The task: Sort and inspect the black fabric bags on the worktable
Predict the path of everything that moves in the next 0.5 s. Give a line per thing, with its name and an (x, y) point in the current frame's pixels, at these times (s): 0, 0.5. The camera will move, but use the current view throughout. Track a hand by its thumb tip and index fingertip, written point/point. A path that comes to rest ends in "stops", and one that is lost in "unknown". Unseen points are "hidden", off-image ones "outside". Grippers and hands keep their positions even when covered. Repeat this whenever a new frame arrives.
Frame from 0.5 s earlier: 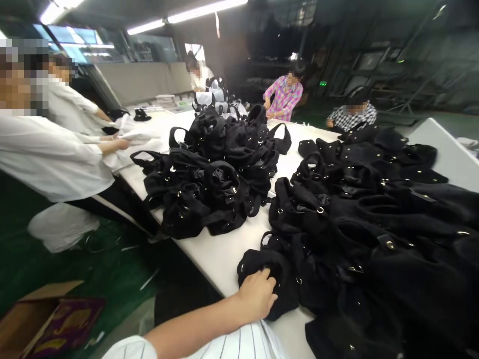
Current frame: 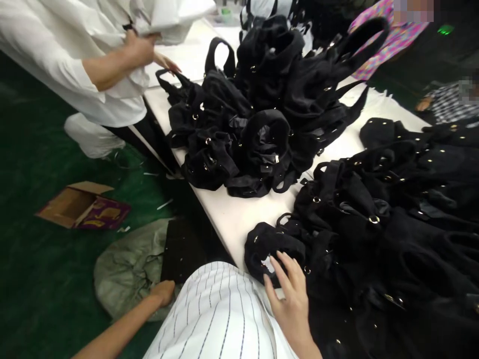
black fabric bag with metal rings: (272, 253) (258, 250)
left hand: (187, 280)/(182, 284) (188, 289)/(185, 295)
right hand: (271, 274)/(272, 257) (255, 244)/(253, 241)

